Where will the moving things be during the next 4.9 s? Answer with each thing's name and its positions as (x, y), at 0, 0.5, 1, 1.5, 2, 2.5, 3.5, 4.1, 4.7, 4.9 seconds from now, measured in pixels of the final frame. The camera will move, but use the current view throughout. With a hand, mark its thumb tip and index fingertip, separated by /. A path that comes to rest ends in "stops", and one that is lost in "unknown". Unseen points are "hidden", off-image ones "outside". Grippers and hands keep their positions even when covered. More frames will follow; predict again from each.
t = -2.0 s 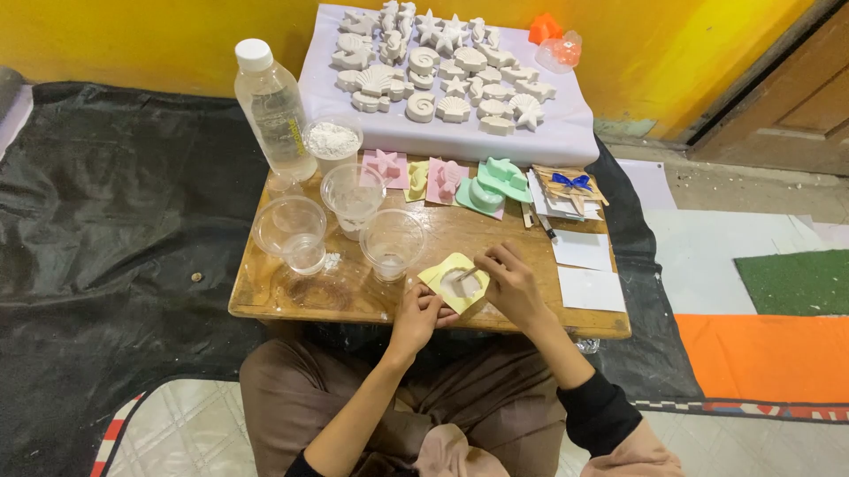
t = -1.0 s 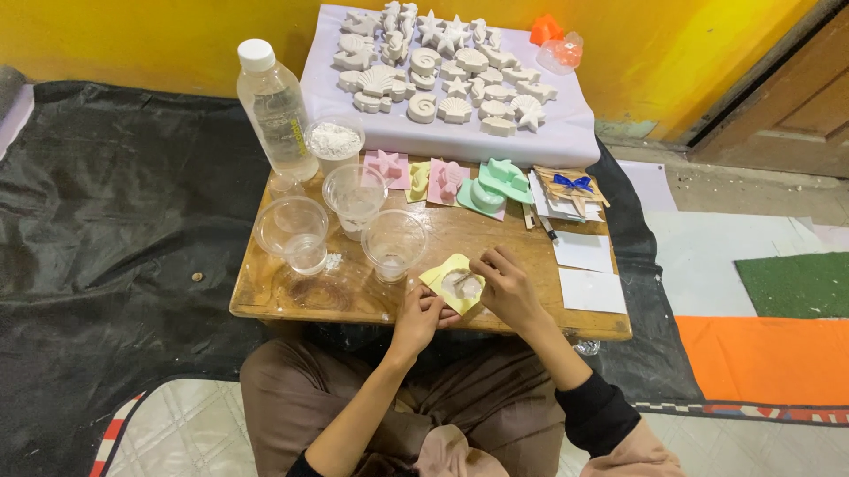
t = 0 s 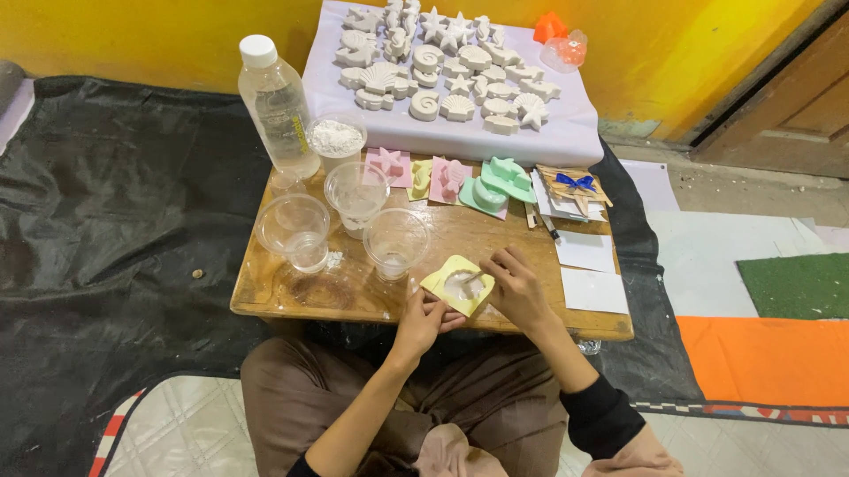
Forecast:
left hand: (442, 302)/(441, 299) (443, 305)/(436, 299) (442, 306)/(437, 298) (448, 312)/(449, 302) (451, 312)/(456, 308) (452, 313)/(457, 315) (442, 308)/(434, 295) stops

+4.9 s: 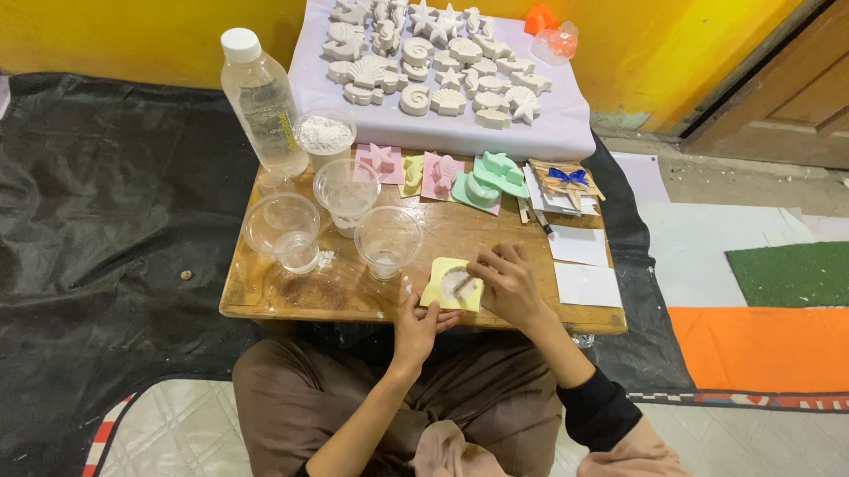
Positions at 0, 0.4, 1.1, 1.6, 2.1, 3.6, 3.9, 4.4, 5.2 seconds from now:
right hand: (493, 263)/(470, 274) (495, 263)/(475, 275) (499, 261)/(480, 274) (504, 261)/(479, 266) (508, 266)/(474, 261) (471, 266)/(470, 266) stops

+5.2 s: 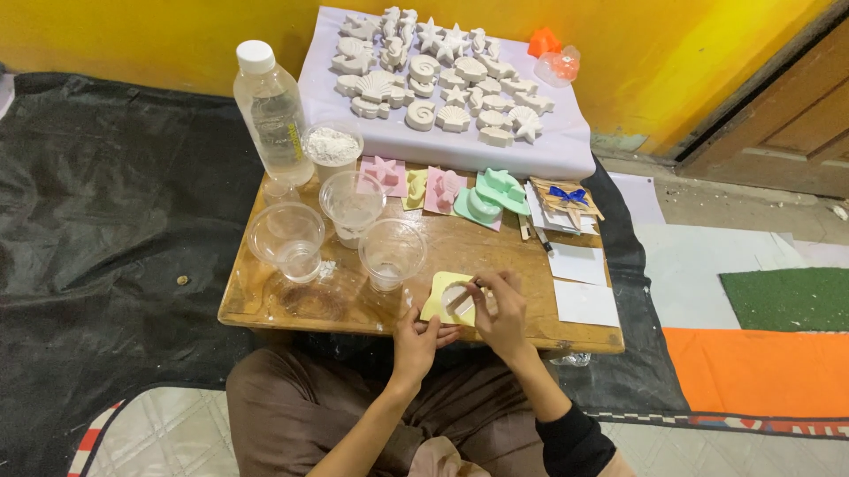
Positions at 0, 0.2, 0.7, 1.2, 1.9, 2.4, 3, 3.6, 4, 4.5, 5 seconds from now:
wooden craft stick: (460, 299) (457, 301) (456, 301) (456, 295) (458, 295) (460, 287) (468, 288) (471, 280) (474, 280) (477, 284) (476, 288)
right hand: (469, 282)/(471, 282) (466, 282)/(468, 285) (468, 282)/(470, 284) (468, 277)/(472, 280) (469, 273)/(475, 281) (475, 267)/(478, 275) (487, 264)/(489, 277) (497, 256)/(498, 270) (501, 261)/(502, 272) (497, 275)/(497, 278) (489, 277)/(487, 280)

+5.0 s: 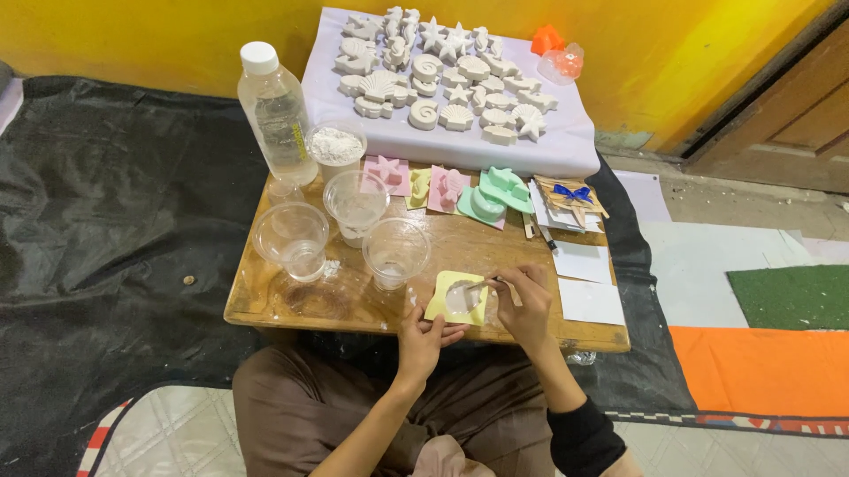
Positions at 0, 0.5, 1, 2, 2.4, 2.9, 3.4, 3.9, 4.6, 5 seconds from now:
left hand: (441, 315)/(442, 306) (442, 316)/(441, 306) (443, 316)/(441, 305) (442, 314)/(430, 299) (442, 314)/(427, 298) (441, 313)/(436, 301) (444, 307)/(445, 309) (440, 311)/(440, 307) (444, 309)/(435, 302) (444, 309)/(438, 300)

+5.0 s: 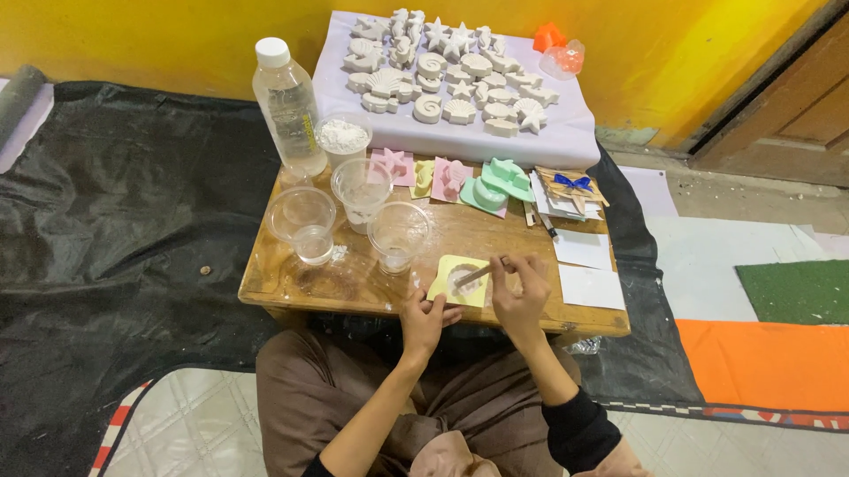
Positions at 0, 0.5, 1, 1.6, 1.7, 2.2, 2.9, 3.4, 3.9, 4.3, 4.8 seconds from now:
left hand: (444, 295)/(439, 287) (445, 298)/(447, 294) (446, 300)/(448, 297) stops
right hand: (492, 255)/(495, 261) (487, 262)/(489, 263) (481, 262)/(480, 263) (499, 260)/(501, 263) (492, 269)/(492, 272) (492, 267)/(489, 270) (490, 264)/(492, 268) (481, 272)/(481, 272) (489, 268)/(490, 272) (495, 265)/(496, 271) (482, 264)/(484, 270)

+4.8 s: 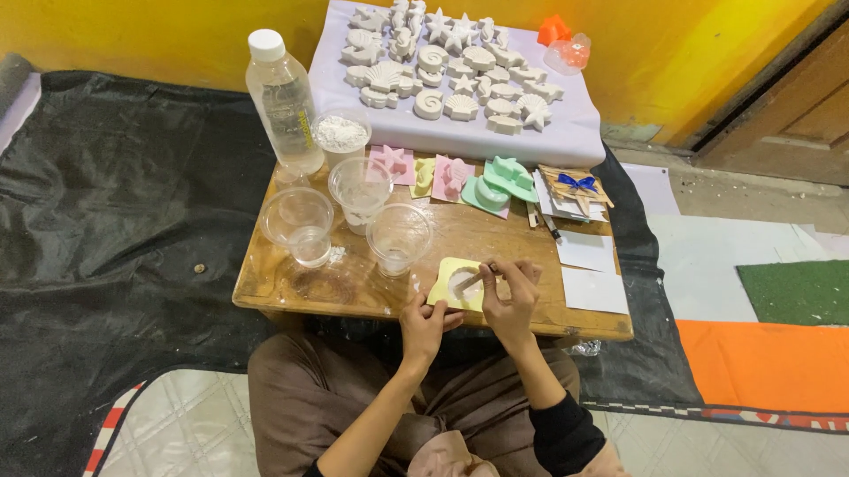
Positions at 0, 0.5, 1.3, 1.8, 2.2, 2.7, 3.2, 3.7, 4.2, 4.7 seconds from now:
wooden craft stick: (470, 281) (482, 273) (473, 276) (476, 281) (480, 282) (480, 284) (473, 283) (483, 276) stops
right hand: (482, 260)/(485, 267) (504, 255)/(502, 259) (487, 260)/(487, 265) (492, 264)/(491, 269) (492, 264)/(491, 270) (491, 265)/(490, 270) (489, 261)/(487, 266) (504, 260)/(505, 264) stops

